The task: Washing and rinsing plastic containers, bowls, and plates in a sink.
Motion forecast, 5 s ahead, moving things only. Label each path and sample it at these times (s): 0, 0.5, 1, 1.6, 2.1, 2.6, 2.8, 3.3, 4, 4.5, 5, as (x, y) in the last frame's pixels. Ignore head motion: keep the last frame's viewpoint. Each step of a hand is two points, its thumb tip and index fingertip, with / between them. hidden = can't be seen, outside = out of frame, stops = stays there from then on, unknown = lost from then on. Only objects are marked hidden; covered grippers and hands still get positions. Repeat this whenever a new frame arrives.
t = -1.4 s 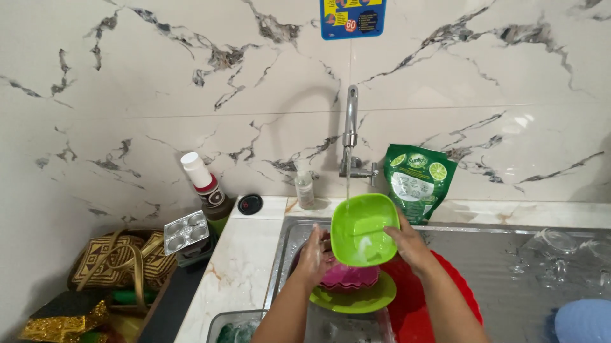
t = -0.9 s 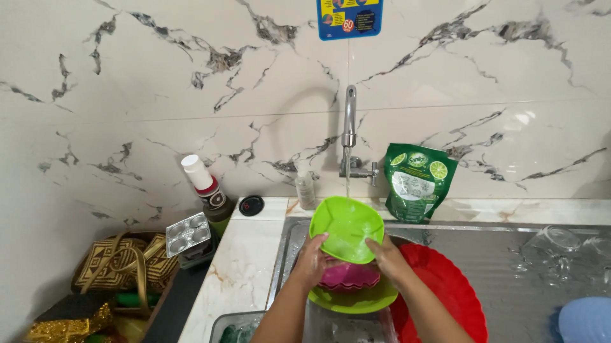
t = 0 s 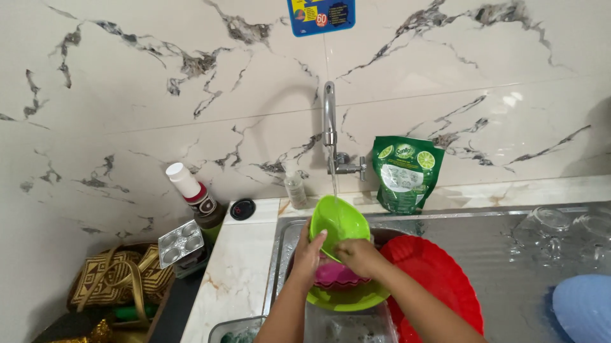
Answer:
lime green square plastic bowl: (340, 228) (350, 223) (355, 213) (348, 233) (343, 232) (349, 244) (350, 247) (356, 240) (339, 233) (349, 254) (322, 244)
left hand: (323, 233)/(312, 218) (329, 242)/(324, 229) (331, 230)/(340, 228) (337, 236)/(329, 217) (326, 234)/(321, 226) (332, 224)/(315, 210) (344, 209)/(341, 214) (348, 214)/(344, 221) (306, 219)/(318, 218) (310, 244)/(324, 239) (288, 253)/(296, 243)
right hand: (343, 258)/(336, 249) (369, 234)/(370, 217) (370, 230)/(387, 206) (349, 243)/(346, 223) (343, 245)/(350, 241) (356, 220)/(354, 222) (353, 207)/(354, 209) (351, 196)/(355, 189) (369, 165)/(383, 162) (377, 256)/(381, 228) (368, 195)/(379, 175)

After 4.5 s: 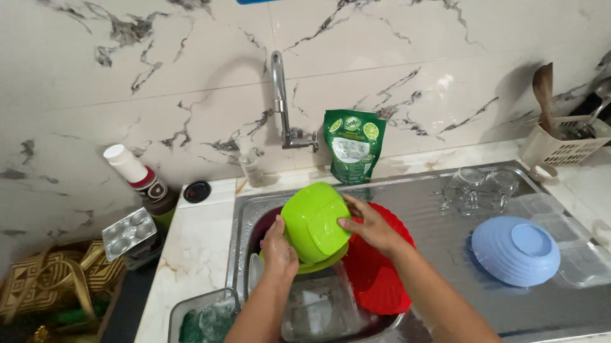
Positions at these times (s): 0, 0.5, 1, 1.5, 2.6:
lime green square plastic bowl: (315, 223) (289, 218) (284, 204) (290, 193) (288, 194)
left hand: (277, 217)/(290, 212) (256, 228)/(263, 219) (254, 213)/(263, 203) (266, 197)/(275, 193) (265, 201)/(275, 194)
right hand: (340, 222)/(343, 197) (330, 169)/(339, 150) (317, 154)/(323, 136) (320, 153)/(323, 133) (285, 191)/(286, 169)

